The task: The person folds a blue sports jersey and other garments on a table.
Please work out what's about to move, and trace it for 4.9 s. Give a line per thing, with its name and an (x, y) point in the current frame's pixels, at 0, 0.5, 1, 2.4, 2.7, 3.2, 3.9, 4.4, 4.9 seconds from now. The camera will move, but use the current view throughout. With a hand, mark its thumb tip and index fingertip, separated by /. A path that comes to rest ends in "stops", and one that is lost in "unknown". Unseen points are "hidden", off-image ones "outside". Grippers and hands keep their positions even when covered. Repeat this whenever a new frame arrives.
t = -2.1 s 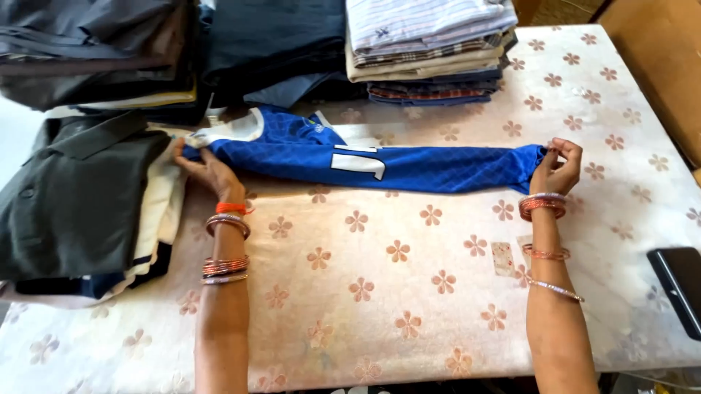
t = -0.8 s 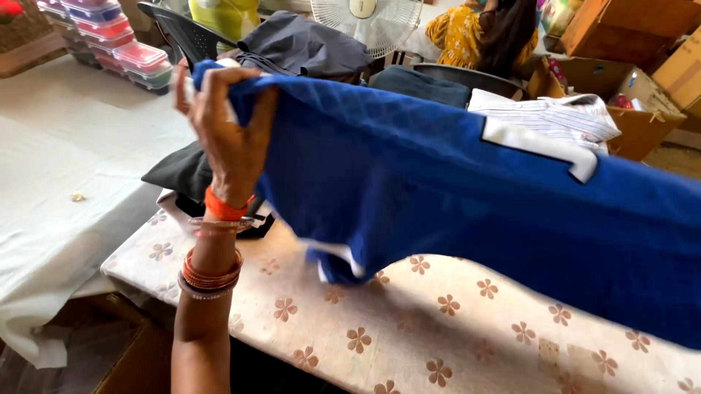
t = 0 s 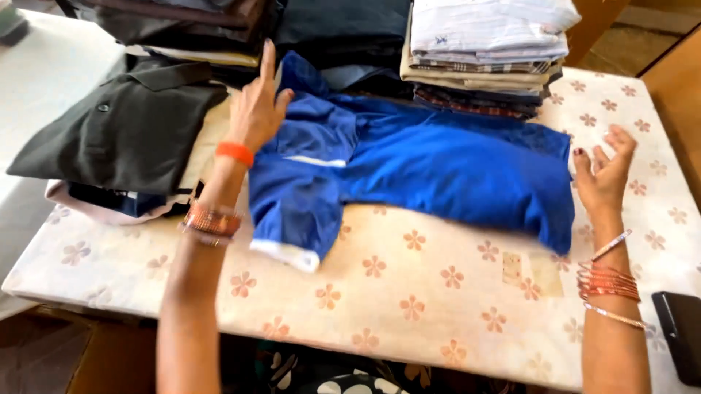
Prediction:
blue sports jersey: (411, 170) (414, 167) (414, 225) (412, 222) (407, 214) (412, 202) (397, 232) (389, 224) (396, 231)
left hand: (293, 103)/(267, 51) (312, 238)/(315, 223) (273, 285)/(268, 275) (302, 70)/(299, 49) (325, 126)/(324, 93) (241, 222)/(227, 193) (233, 306)/(202, 283) (202, 310)/(187, 282) (216, 306)/(203, 270)
right hand: (578, 158)/(611, 134) (541, 219)/(541, 211) (559, 302)/(555, 300) (547, 155)/(552, 154) (523, 164)/(533, 147) (537, 193)/(547, 179) (568, 390)/(560, 324) outside/(597, 382) (595, 369)/(587, 334)

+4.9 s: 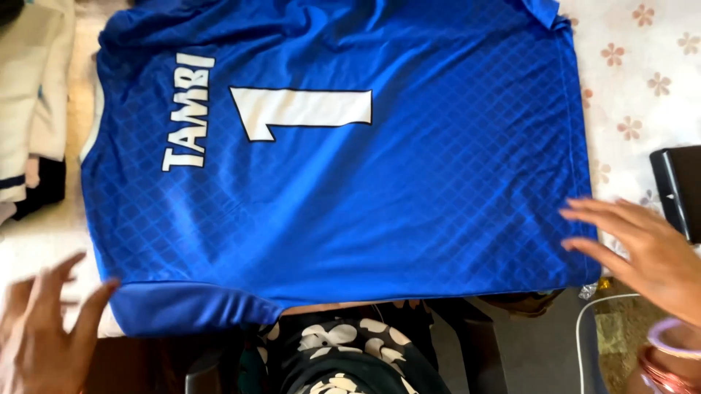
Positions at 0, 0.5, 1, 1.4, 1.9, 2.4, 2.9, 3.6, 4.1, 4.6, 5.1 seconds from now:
blue sports jersey: (340, 148) (348, 144) (350, 148) (359, 139) (357, 137) (350, 138) (349, 135) (351, 135) (354, 131) (356, 138) (349, 140)
left hand: (132, 292)/(99, 256) (302, 241)/(297, 179) (209, 157)/(168, 112) (314, 122)/(306, 72) outside outside outside (139, 4)/outside (147, 1)/outside stops
right hand: (565, 260)/(559, 225) (450, 248)/(452, 190) (518, 178)/(551, 130) (423, 130)/(424, 83) (531, 50)/(560, 18) (528, 51)/(557, 21) (529, 50)/(558, 20) (529, 51)/(557, 20) (535, 41)/(556, 12) outside outside

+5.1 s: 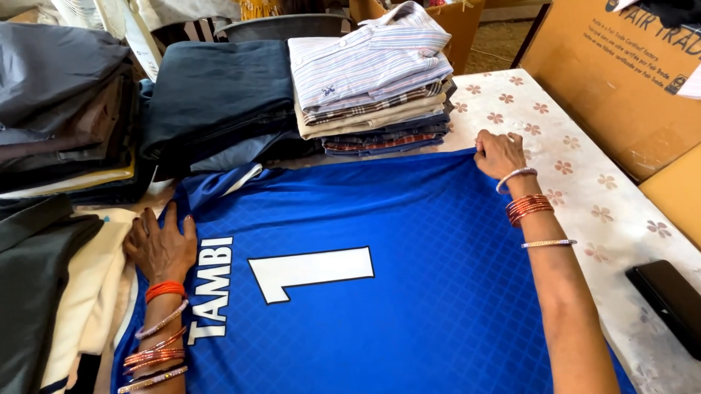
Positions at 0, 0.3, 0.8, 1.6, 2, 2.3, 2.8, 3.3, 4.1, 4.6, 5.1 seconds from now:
left hand: (190, 218)/(171, 202) (188, 218)/(169, 202) (188, 219)/(169, 203) (185, 215)/(166, 200) (185, 214)/(165, 200) (183, 215)/(164, 201) (185, 214)/(165, 199) (182, 214)/(162, 199) (181, 213)/(161, 198) (279, 191)/(269, 182) (259, 165)/(260, 163)
right hand: (479, 154)/(480, 149) (476, 166)/(472, 150) (477, 160)/(482, 151) (377, 163)/(380, 157) (366, 154)/(368, 149) (328, 162)/(331, 159) (302, 161)/(304, 154) (335, 195)/(337, 165) (456, 162)/(472, 137) (410, 189)/(418, 161) (409, 189)/(418, 162)

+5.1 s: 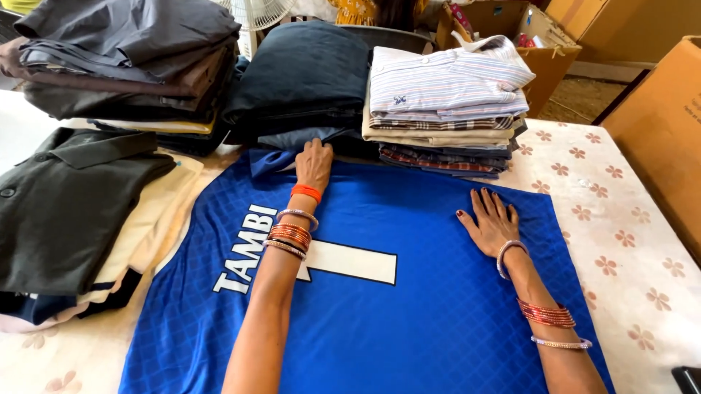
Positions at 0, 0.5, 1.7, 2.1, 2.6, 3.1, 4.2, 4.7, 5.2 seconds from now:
blue sports jersey: (372, 287) (374, 288) (377, 288) (371, 292) (374, 291) (372, 293) (385, 304) (380, 278) (376, 307)
left hand: (325, 154)/(327, 153) (330, 149)/(329, 141) (257, 177)/(245, 161) (256, 178)/(244, 159) (253, 177)/(242, 159) (340, 220)/(326, 190) (372, 330)/(365, 278) (201, 345)/(165, 303) (270, 352)/(249, 299)
right hand: (460, 213)/(475, 191) (461, 213)/(476, 191) (461, 213)/(475, 190) (468, 215)/(484, 192) (522, 203)/(549, 191) (438, 229)/(460, 197) (444, 313)/(454, 271) (551, 313)/(563, 284) (484, 370)/(495, 318)

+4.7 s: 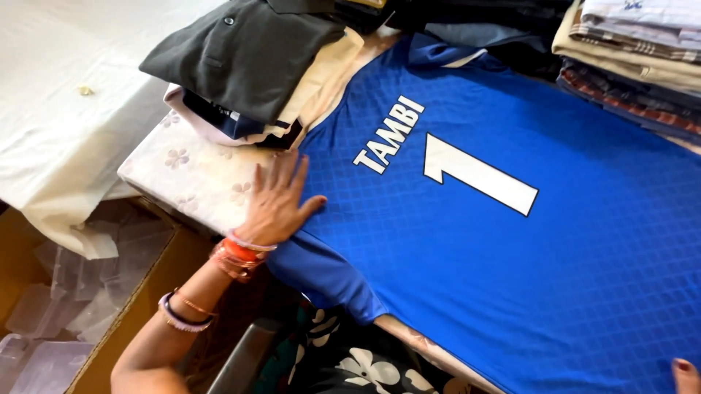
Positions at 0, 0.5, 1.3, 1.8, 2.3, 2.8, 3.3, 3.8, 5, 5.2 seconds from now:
blue sports jersey: (493, 224) (500, 245) (475, 264) (484, 258) (461, 252) (493, 250) (496, 235) (483, 236) stops
left hand: (329, 205)/(310, 158) (386, 236)/(386, 184) (302, 249)/(294, 207) (417, 342)/(438, 282) unknown
right hand: (655, 344)/(693, 325) (578, 351)/(619, 314) outside outside/(547, 355) outside (566, 321)/(588, 281) (604, 291)/(641, 262) (606, 258)/(634, 231) outside outside

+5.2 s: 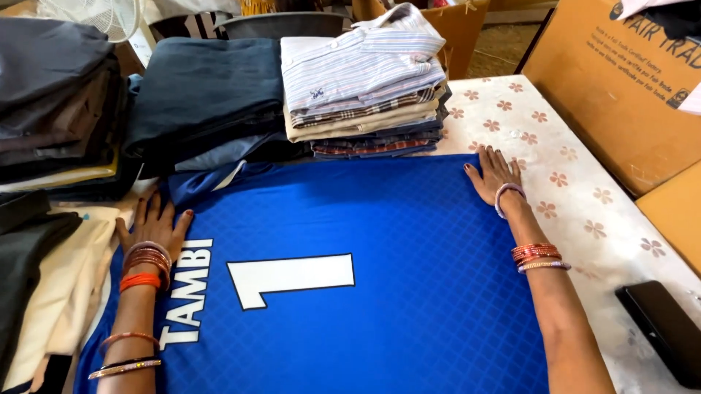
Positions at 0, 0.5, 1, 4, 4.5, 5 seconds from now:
blue sports jersey: (334, 288) (331, 312) (331, 312) (341, 236) (330, 261) (339, 244)
left hand: (188, 212)/(171, 198) (209, 241)/(197, 216) outside (83, 243)/(126, 243) (92, 331)/(85, 330) (115, 388)/(98, 351)
right hand: (465, 167)/(481, 146) (451, 216)/(456, 181) outside (508, 202)/(513, 198) unknown

